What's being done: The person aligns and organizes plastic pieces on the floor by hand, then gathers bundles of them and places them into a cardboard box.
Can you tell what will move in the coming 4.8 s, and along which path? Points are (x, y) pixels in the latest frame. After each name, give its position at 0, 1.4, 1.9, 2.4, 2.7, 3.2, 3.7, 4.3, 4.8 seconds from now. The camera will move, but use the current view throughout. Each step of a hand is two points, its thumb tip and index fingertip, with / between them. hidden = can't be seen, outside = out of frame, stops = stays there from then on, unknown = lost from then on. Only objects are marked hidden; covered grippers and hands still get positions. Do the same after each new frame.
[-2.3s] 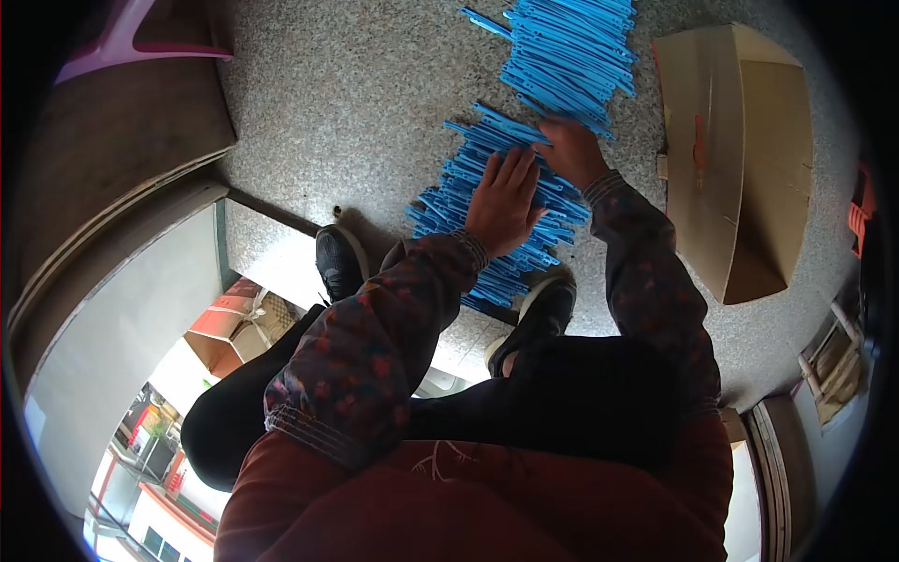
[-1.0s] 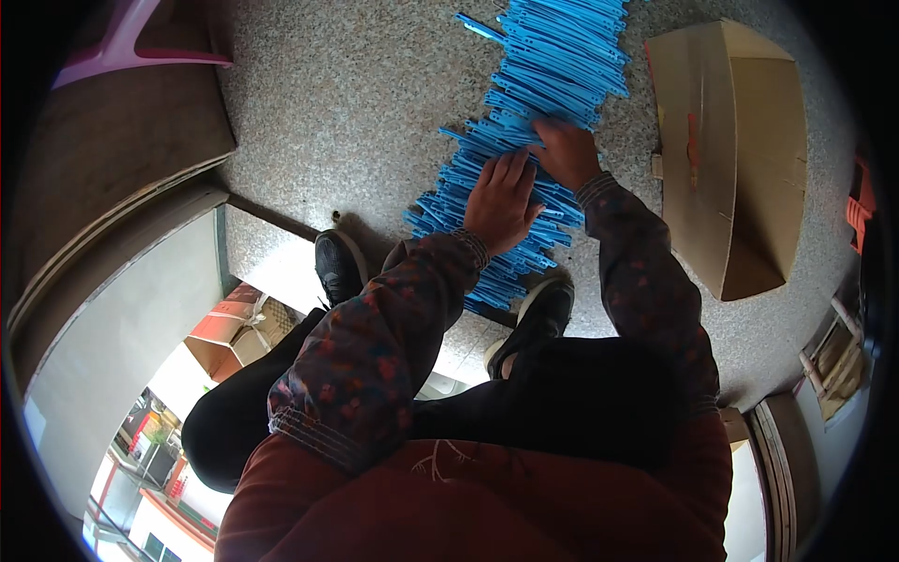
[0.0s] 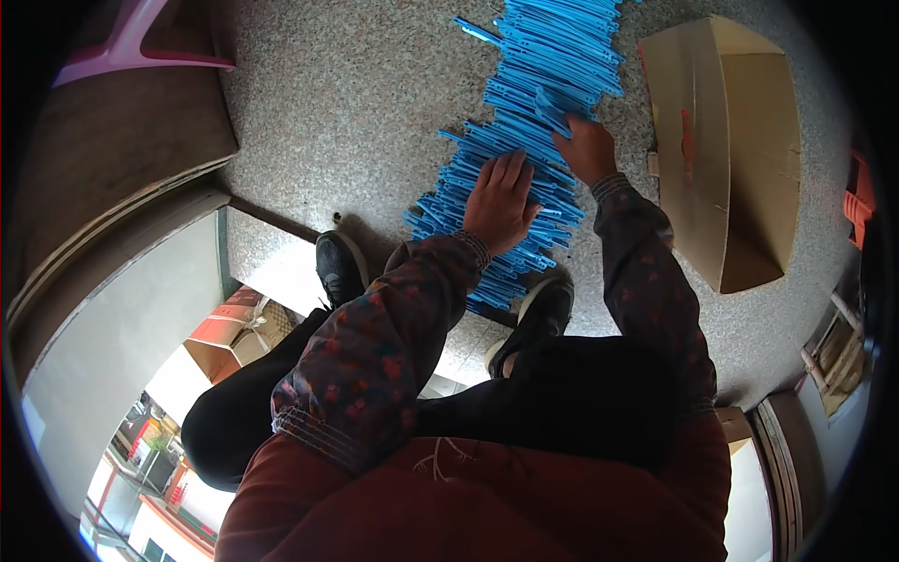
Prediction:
bundle of blue plastic sticks: (562, 115) (570, 129) (549, 145) (572, 153) (512, 136) hidden hidden hidden hidden
right hand: (554, 135)/(564, 125) (572, 150)/(575, 134) (565, 162)/(564, 144) (584, 137)/(569, 136) (553, 192)/(551, 199) (549, 125)/(553, 121) (556, 95)/(559, 82) (546, 123)/(547, 111) (548, 119)/(549, 112)

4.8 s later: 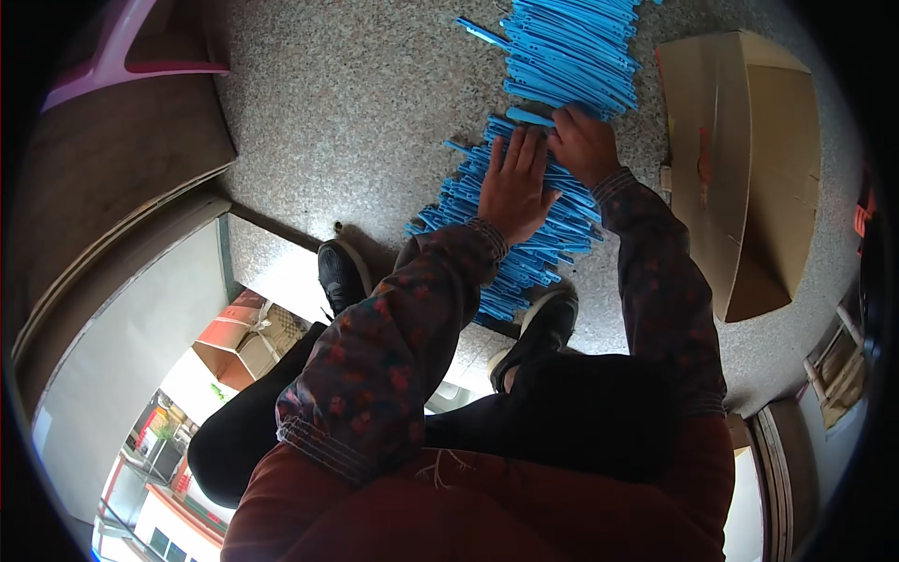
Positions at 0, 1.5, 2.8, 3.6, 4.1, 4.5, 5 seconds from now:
bundle of blue plastic sticks: (545, 121) (553, 120) (563, 107) (566, 107) (552, 121) (553, 118) (564, 102)
left hand: (557, 191)/(543, 138) (560, 203)/(547, 152) (558, 205)/(547, 156) (555, 205)/(561, 167) (555, 205)/(561, 168) (555, 206)/(561, 169) (548, 202)/(553, 174)
right hand: (557, 130)/(559, 123) (550, 134)/(557, 122) (554, 125)/(566, 105) (560, 126)/(569, 117) (553, 133)/(557, 116) (549, 131)/(553, 109) (552, 117)/(560, 117)

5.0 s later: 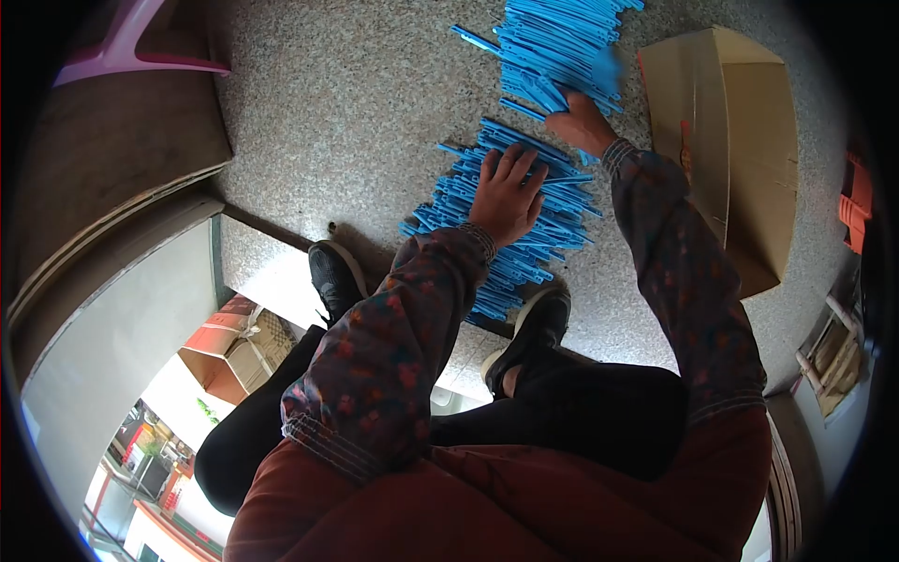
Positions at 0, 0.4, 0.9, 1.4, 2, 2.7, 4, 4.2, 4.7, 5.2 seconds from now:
bundle of blue plastic sticks: (553, 101) (588, 136) (562, 134) hidden hidden hidden hidden hidden hidden hidden
bundle of blue plastic sticks: hidden hidden hidden (549, 105) (565, 95) (545, 105) (545, 129) (552, 150) (448, 106) (552, 122)
left hand: (540, 196)/(544, 168) (538, 185)/(535, 145) (529, 147)/(540, 129) (536, 161)/(535, 130) unknown
right hand: (542, 115)/(549, 116) (591, 114)/(584, 117) (574, 127)/(556, 130) (554, 121)/(557, 103) (563, 116)/(565, 90) (564, 118)/(560, 110) (588, 101)/(584, 86) (560, 101)/(552, 90) (540, 134)/(544, 130) (630, 101)/(629, 91)

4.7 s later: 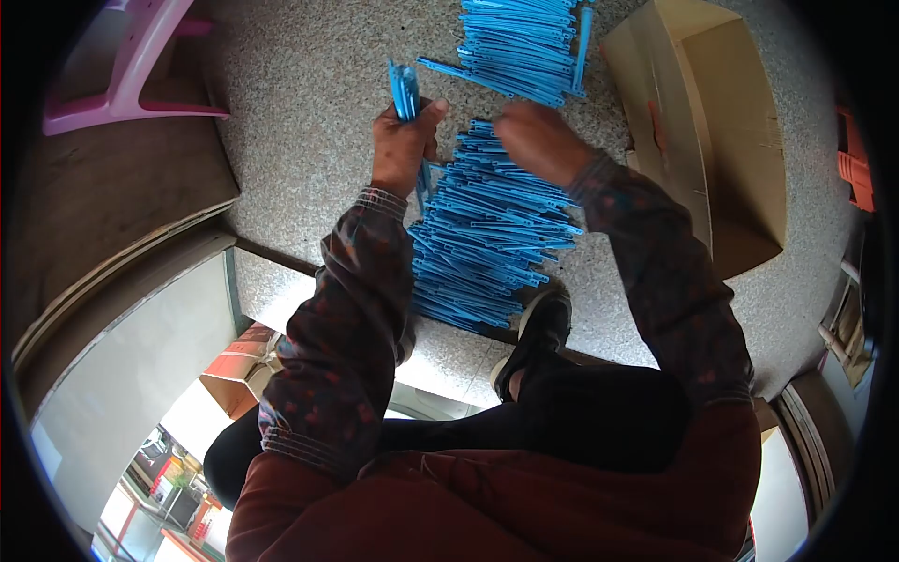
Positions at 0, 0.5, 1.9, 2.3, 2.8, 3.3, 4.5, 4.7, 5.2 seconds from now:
bundle of blue plastic sticks: (413, 126) (521, 127) hidden hidden hidden hidden hidden hidden hidden
blue plastic stick: (582, 51) (594, 60) (493, 98) (501, 100) hidden hidden hidden hidden hidden
left hand: (444, 105)/(440, 119) (551, 155)/(549, 130) (528, 179)/(524, 143) (529, 177)/(527, 143) (528, 176)/(527, 143) (527, 176)/(526, 144) (540, 177)/(514, 128) (539, 179)/(514, 131) (535, 184)/(513, 136)
right hand: (505, 139)/(508, 135) (595, 92)/(593, 83) (516, 105)/(519, 102) (523, 105)/(523, 95) (508, 99)/(508, 96) (507, 109)/(510, 103) (515, 114)/(514, 99) (508, 121)/(505, 105) (508, 107)/(509, 92)

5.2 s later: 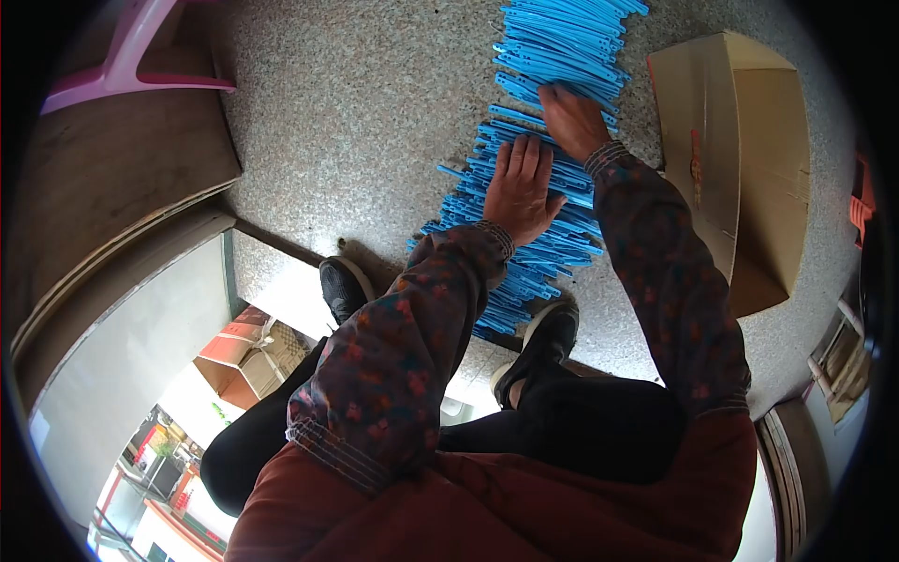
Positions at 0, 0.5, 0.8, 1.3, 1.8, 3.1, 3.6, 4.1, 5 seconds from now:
bundle of blue plastic sticks: (541, 100) (539, 101) (548, 87) (536, 116) (544, 106) (549, 114) (568, 77) (556, 100) (535, 106)
left hand: (564, 199)/(548, 147) (566, 197)/(549, 147) (563, 197)/(548, 147) (564, 197)/(549, 145) (564, 197)/(550, 148) (561, 197)/(548, 153) (565, 193)/(550, 146) (574, 183)/(553, 136) (572, 192)/(552, 143)
right hand: (544, 112)/(546, 96) (543, 109)/(545, 102) (549, 93)/(553, 80) (543, 132)/(543, 117) (550, 116)/(552, 100) (552, 124)/(554, 107) (568, 95)/(573, 79) (559, 114)/(565, 92) (541, 115)/(542, 110)

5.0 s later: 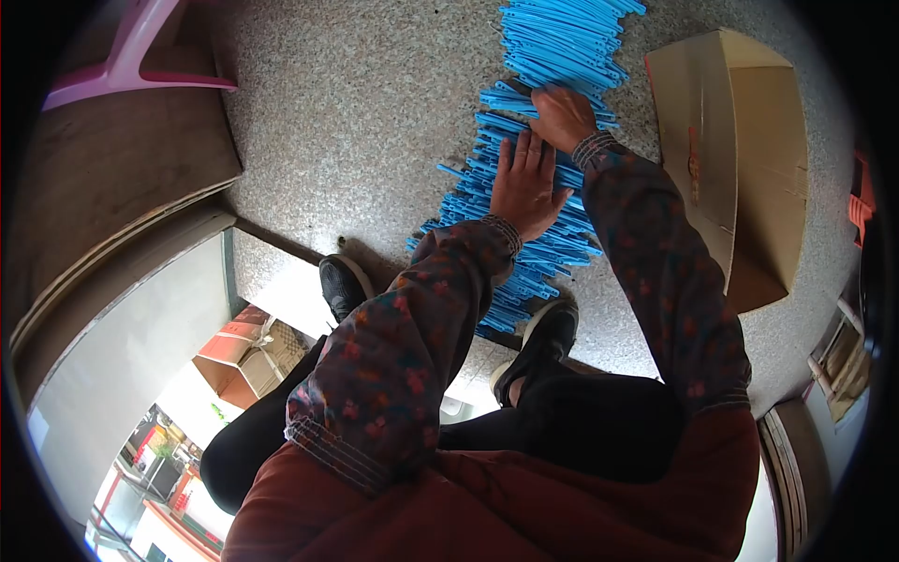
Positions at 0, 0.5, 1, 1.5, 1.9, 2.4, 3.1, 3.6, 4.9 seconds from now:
bundle of blue plastic sticks: (534, 105) (603, 107) (539, 142) hidden hidden hidden hidden hidden hidden
bundle of blue plastic sticks: hidden hidden hidden (562, 88) (550, 99) (547, 107) (553, 95) (567, 87) (555, 105)
left hand: (571, 189)/(550, 141) (602, 156)/(579, 85) (535, 138)/(550, 125) (540, 162)/(544, 133) (556, 173)/(555, 129) (563, 181)/(556, 138) unknown
right hand: (540, 114)/(541, 109) (593, 100)/(579, 92) (597, 152)/(598, 159) (570, 81)/(568, 68) (562, 105)/(565, 89) (552, 116)/(552, 102) (556, 104)/(560, 89) (570, 95)/(573, 82) (560, 114)/(566, 103)

